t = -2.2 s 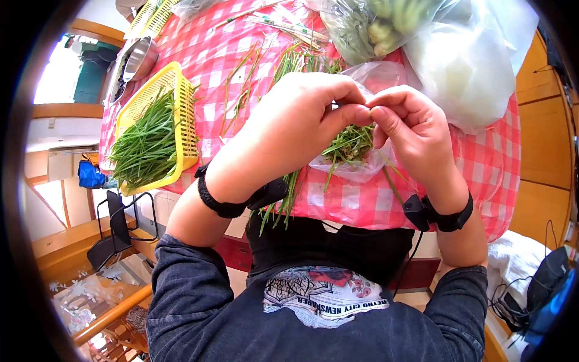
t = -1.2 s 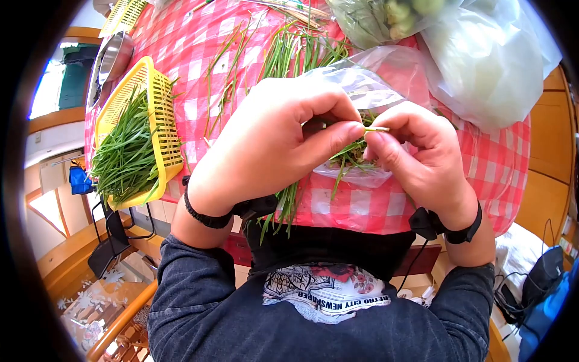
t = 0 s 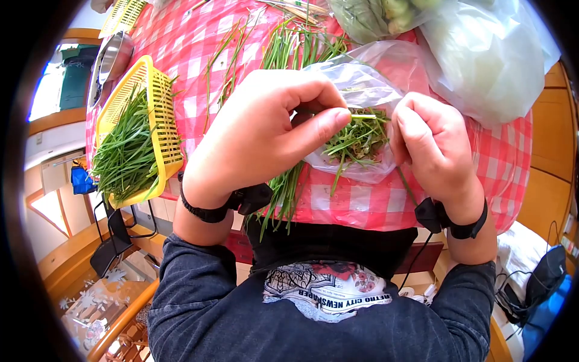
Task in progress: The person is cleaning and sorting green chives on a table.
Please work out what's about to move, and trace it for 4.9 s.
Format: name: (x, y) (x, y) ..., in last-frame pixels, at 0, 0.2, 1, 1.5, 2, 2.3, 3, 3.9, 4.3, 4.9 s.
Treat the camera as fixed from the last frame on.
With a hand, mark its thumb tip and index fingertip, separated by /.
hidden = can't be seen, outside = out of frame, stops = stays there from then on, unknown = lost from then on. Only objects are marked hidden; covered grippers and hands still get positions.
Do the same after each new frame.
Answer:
green chive stalk: (359, 116) (364, 119) (359, 119) (362, 133) (361, 125) (361, 123) (365, 133) (364, 128) (362, 124) (363, 118)
left hand: (340, 117)/(333, 115) (345, 118)/(337, 117) (341, 117)/(332, 119) (346, 128)/(334, 137) (348, 122)/(342, 129) (348, 126)/(338, 128) (353, 136)/(345, 136) (352, 129)/(341, 128) (348, 122)/(336, 124) (348, 115)/(340, 119)
right hand: (396, 116)/(396, 132) (392, 116)/(387, 114) (378, 120)/(378, 120) (376, 134)/(383, 127) (379, 125)/(376, 128) (383, 128)/(377, 131) (377, 135)/(373, 134) (380, 131)/(377, 127) (392, 124)/(387, 125) (396, 115)/(397, 133)

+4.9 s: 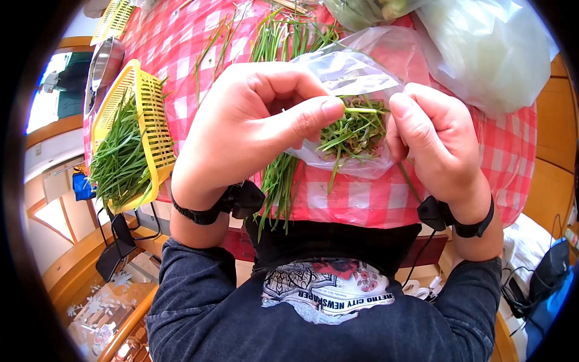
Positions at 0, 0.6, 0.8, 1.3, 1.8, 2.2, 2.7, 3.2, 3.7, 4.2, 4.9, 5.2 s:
green chive stalk: (356, 110) (358, 99) (349, 103) (345, 151) (358, 136) (365, 99) (377, 65) (352, 51) (398, 52) (371, 92) (373, 101) (380, 80)
left hand: (338, 108)/(331, 112) (347, 99)/(348, 88) (348, 109)/(345, 87) (343, 130)/(345, 128) (347, 131)/(339, 128) (268, 33)/(287, 63) (260, 27)/(334, 82) (173, 21)/(303, 24) (175, 11)/(296, 15) (332, 99)/(345, 63) (326, 97)/(335, 89) (316, 92)/(310, 86)
right hand: (393, 106)/(396, 126) (401, 90)/(389, 87) (402, 93)/(391, 86) (373, 133)/(377, 119) (375, 130)/(380, 116) (440, 71)/(425, 69) (487, 55)/(465, 48) (516, 53)/(494, 41) (508, 48)/(490, 42) (453, 68)/(438, 65) (440, 77)/(427, 82) (459, 61)/(443, 65)

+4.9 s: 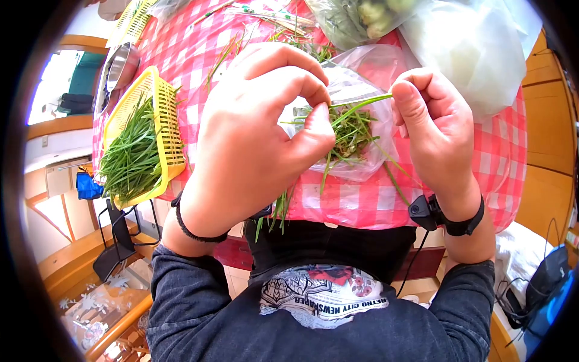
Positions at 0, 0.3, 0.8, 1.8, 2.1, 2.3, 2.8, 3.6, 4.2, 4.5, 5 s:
green chive stalk: (344, 106) (353, 91) (351, 107) (132, 148) hidden hidden hidden hidden hidden hidden hidden
green chive stalk: hidden hidden hidden hidden hidden hidden hidden (241, 112) (349, 113) (352, 124) (343, 126)
left hand: (307, 104)/(313, 97) (300, 100)/(295, 96) (349, 112)/(345, 64) (102, 154)/(84, 165) (126, 125)/(139, 142) (201, 67)/(203, 61) (263, 65)/(249, 65) (253, 48)/(260, 53) (330, 122)/(326, 109) (335, 125)/(331, 115) (331, 126)/(327, 121)
right hand: (398, 83)/(392, 89) (418, 68)/(408, 74) (396, 89)/(392, 86) (380, 102)/(368, 105) (371, 110)/(379, 139) (355, 122)/(354, 128) (353, 126)/(350, 123) (355, 123)/(353, 120) (365, 118)/(362, 108) (363, 124)/(362, 118) (354, 132)/(351, 122)

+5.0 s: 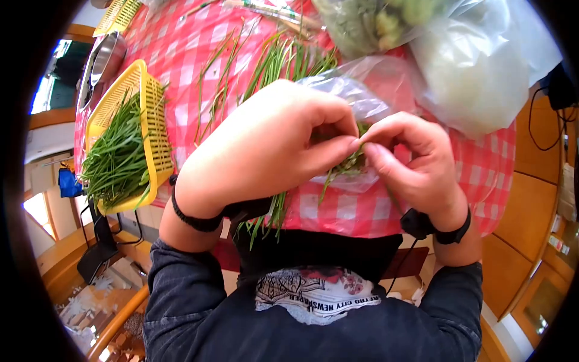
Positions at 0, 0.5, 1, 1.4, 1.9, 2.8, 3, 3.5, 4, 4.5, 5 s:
green chive stalk: (359, 143) (363, 149) (344, 61) (360, 125) (362, 135) (358, 107) (358, 109) (273, 53) (111, 156) hidden hidden
left hand: (348, 143)/(343, 137) (347, 146)/(343, 141) (328, 64)/(339, 74) (334, 57)/(346, 71) (351, 80)/(357, 90) (278, 31)/(307, 36) (278, 31)/(306, 35) (133, 21)/outside (84, 179)/(83, 171) (234, 106)/(232, 94) (291, 69)/(274, 66)
right hand: (369, 149)/(366, 138) (370, 151)/(370, 145) (364, 138)/(362, 134) (383, 129)/(365, 113) (371, 153)/(360, 132) (392, 154)/(375, 163) (390, 155)/(373, 164) (386, 148)/(393, 168) (373, 150)/(374, 169) (413, 134)/(399, 157) (405, 115)/(387, 155)

